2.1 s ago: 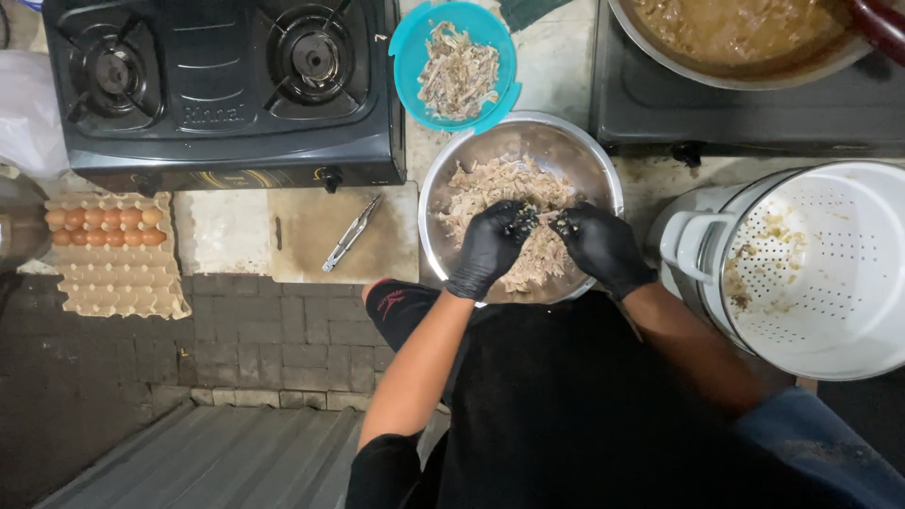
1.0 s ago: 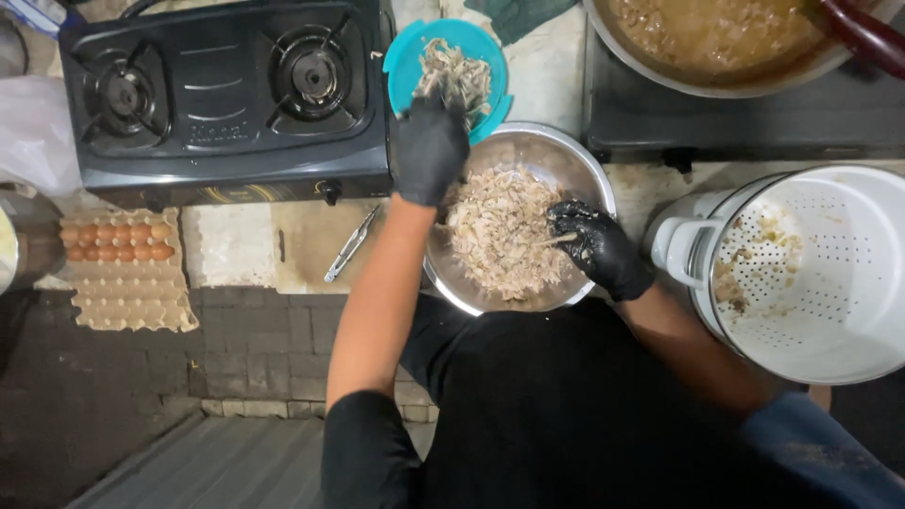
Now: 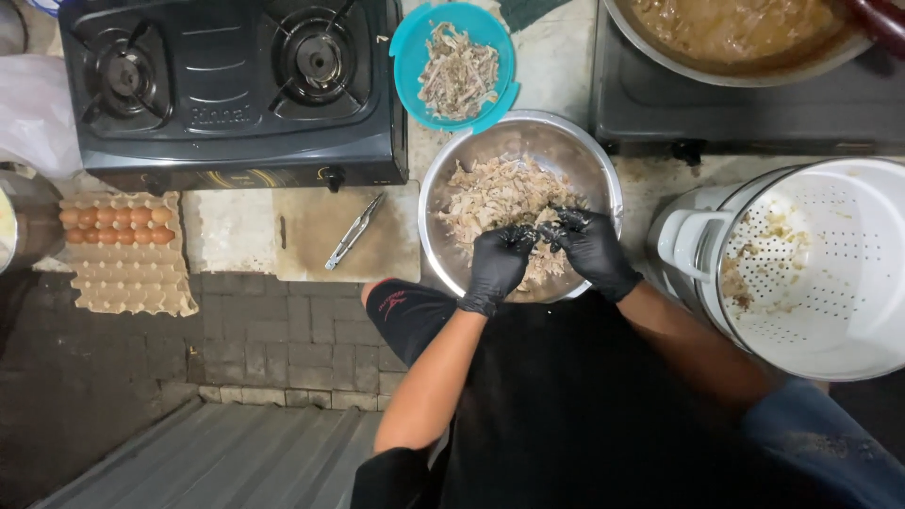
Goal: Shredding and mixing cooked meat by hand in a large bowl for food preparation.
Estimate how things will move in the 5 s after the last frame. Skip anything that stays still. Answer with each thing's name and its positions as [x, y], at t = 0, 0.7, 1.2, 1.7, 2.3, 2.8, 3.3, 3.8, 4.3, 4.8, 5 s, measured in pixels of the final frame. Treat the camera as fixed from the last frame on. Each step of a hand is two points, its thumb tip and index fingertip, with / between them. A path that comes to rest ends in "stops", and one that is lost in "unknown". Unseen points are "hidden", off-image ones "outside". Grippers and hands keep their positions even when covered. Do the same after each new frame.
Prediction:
left hand: [530, 228]/[533, 238] [524, 237]/[528, 246] [530, 241]/[530, 240] [530, 241]/[530, 238] [528, 238]/[529, 241] [516, 237]/[515, 244] [529, 247]/[519, 224] [514, 235]/[515, 222] [534, 242]/[530, 223] [522, 225]/[524, 214] [525, 233]/[528, 225]

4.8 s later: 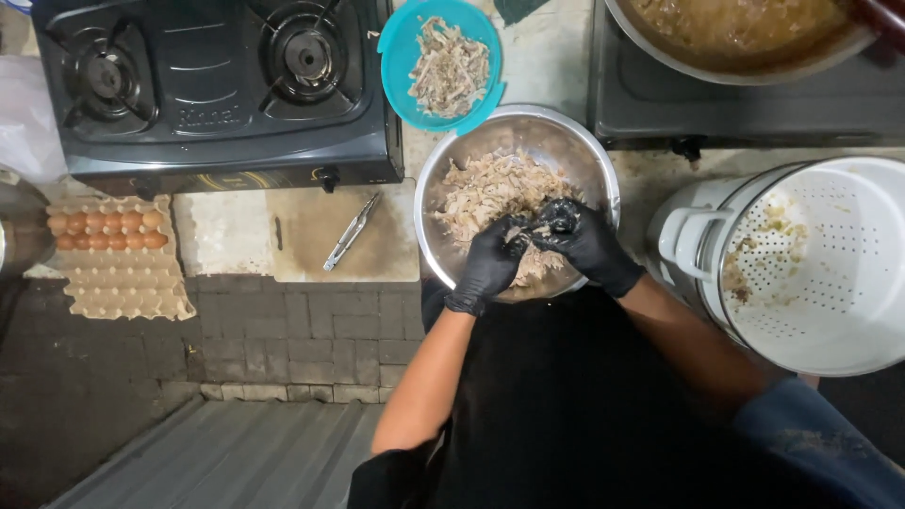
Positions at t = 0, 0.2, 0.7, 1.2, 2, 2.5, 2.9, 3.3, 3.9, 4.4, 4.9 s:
teal plastic bowl: [441, 65] [441, 65] [412, 63] [421, 66] [508, 39] stops
left hand: [525, 233]/[527, 222] [528, 241]/[531, 233] [439, 110]/[427, 89] [477, 105]/[466, 101] [539, 227]/[538, 211] [535, 235]/[540, 227] [506, 206]/[500, 199] [493, 136]/[484, 126] [505, 96]/[511, 89] [479, 222]/[473, 205] [524, 229]/[526, 221]
right hand: [531, 240]/[537, 212] [533, 238]/[540, 212] [538, 245]/[541, 214] [543, 232]/[540, 216] [554, 229]/[563, 204] [546, 238]/[547, 217] [546, 218]/[548, 197] [541, 243]/[537, 216] [561, 219]/[555, 196] [549, 243]/[554, 207] [551, 228]/[552, 206]

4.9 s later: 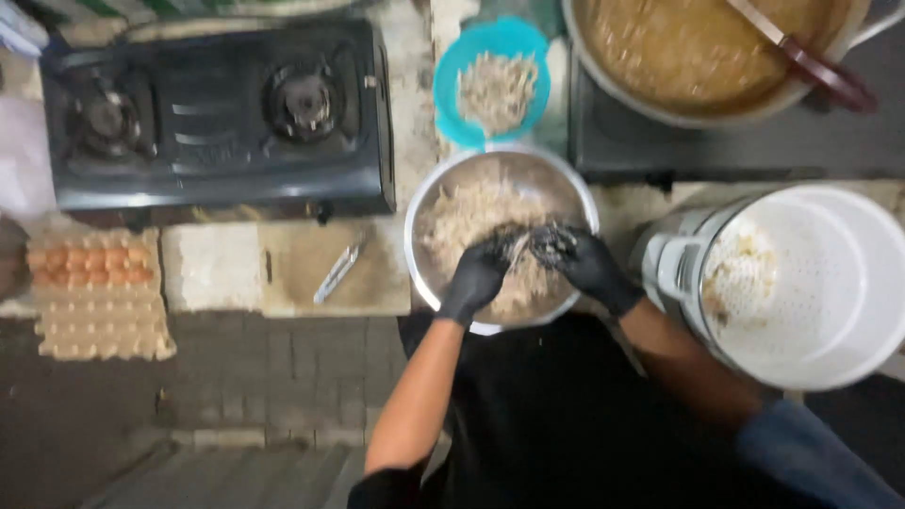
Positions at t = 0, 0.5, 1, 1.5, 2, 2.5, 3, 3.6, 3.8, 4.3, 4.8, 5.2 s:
left hand: [514, 252]/[516, 245] [517, 242]/[519, 234] [512, 252]/[512, 249] [508, 243]/[515, 244] [521, 244]/[525, 247] [530, 264]/[533, 255] [515, 252]/[511, 249] [527, 252]/[525, 245] [495, 241]/[502, 246] [512, 269]/[510, 262] [496, 274]/[497, 277] [475, 277]/[466, 269]
right hand: [540, 251]/[539, 231] [541, 247]/[541, 237] [531, 252]/[531, 238] [530, 255]/[525, 241] [535, 253]/[537, 231] [534, 269]/[534, 235] [541, 245]/[533, 236] [533, 252]/[530, 249] [543, 244]/[539, 236] [553, 241]/[552, 217] [546, 123]/[530, 124] [512, 244]/[512, 231]

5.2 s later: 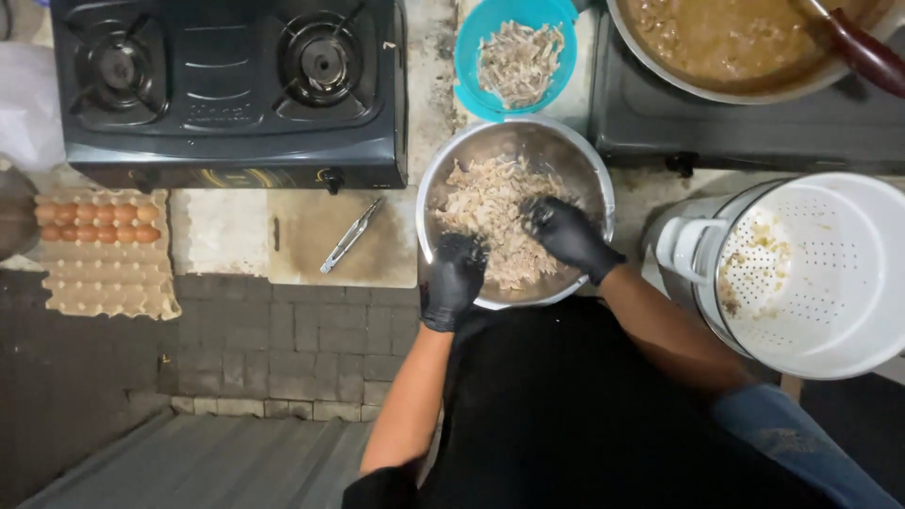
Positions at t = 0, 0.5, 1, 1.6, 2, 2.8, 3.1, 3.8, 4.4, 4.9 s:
large bony piece of cooked chicken: hidden hidden hidden [516, 234] [525, 233] [525, 236] [522, 239] [510, 225] [517, 214] [524, 218]
left hand: [487, 250]/[479, 242] [515, 253]/[503, 232] [506, 242]/[495, 237] [514, 251]/[510, 237] [528, 244]/[524, 229] [515, 239]/[515, 230] [512, 242]/[516, 234] [489, 228]/[491, 221] [510, 226]/[500, 215] [518, 223]/[509, 217]
right hand: [526, 220]/[528, 206] [509, 259]/[516, 226] [521, 264]/[520, 245] [529, 233]/[534, 201] [525, 237]/[524, 213] [530, 237]/[529, 213] [519, 237]/[522, 222] [546, 244]/[541, 216] [535, 221]/[535, 202] [523, 226]/[523, 213]

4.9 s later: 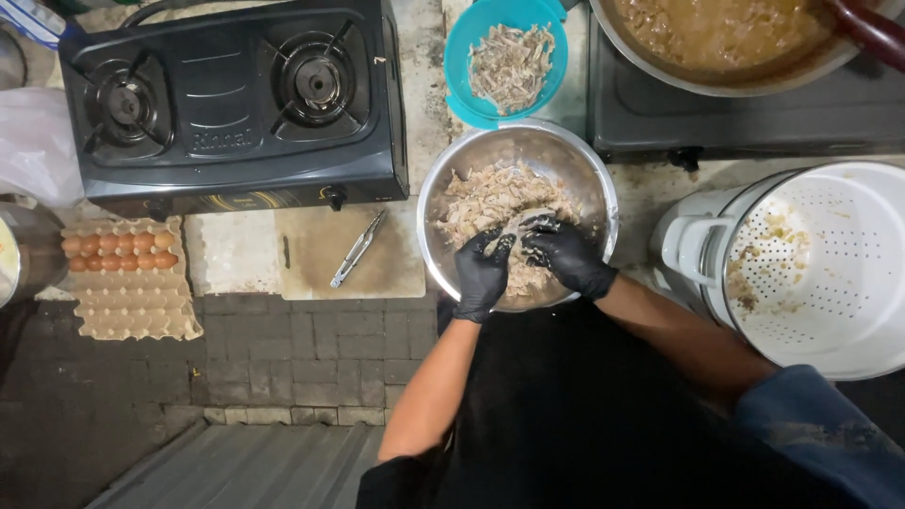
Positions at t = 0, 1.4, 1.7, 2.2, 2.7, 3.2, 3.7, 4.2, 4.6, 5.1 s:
large bony piece of cooked chicken: [520, 226] [501, 233] [501, 231] [460, 232] [503, 249] [511, 247] [509, 247] hidden hidden hidden
left hand: [513, 233]/[504, 227] [491, 241]/[489, 228] [512, 246]/[502, 238] [483, 236]/[464, 222] [516, 260]/[503, 243] [516, 252]/[512, 238] [524, 246]/[513, 234] [494, 254]/[489, 235] [512, 252]/[502, 236] [517, 252]/[516, 252]

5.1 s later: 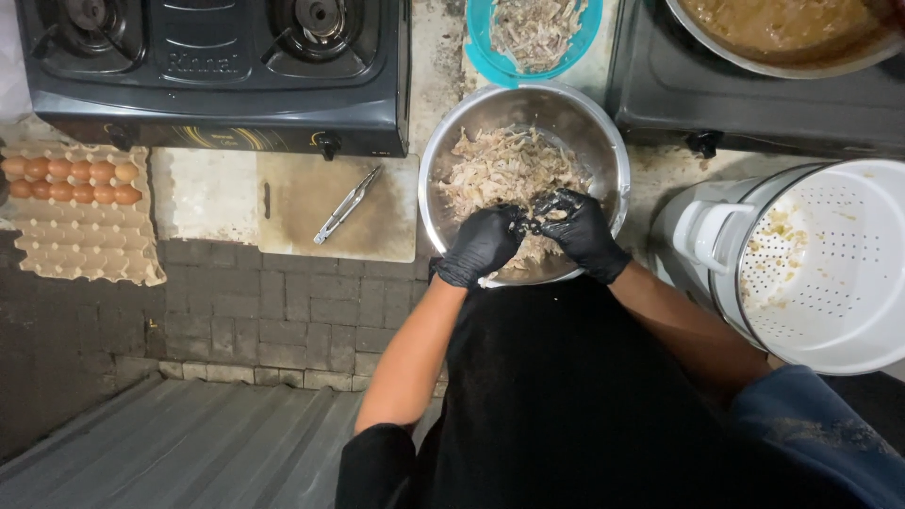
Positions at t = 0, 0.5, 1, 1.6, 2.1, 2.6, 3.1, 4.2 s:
thin chicken bone with meat: hidden [518, 210] [519, 215] [529, 220] [529, 217] [548, 64] hidden hidden
left hand: [525, 223]/[522, 224] [511, 215]/[510, 207] [514, 224]/[518, 213] [510, 234]/[511, 226] [513, 216]/[515, 221] [500, 218]/[505, 201] [482, 200]/[484, 182] [493, 206]/[484, 189]
right hand: [528, 219]/[534, 207] [552, 235]/[552, 209] [542, 218]/[539, 216] [539, 219]/[535, 219] [548, 207]/[545, 216] [552, 112]/[554, 91] [529, 205]/[531, 184] [500, 215]/[500, 195]

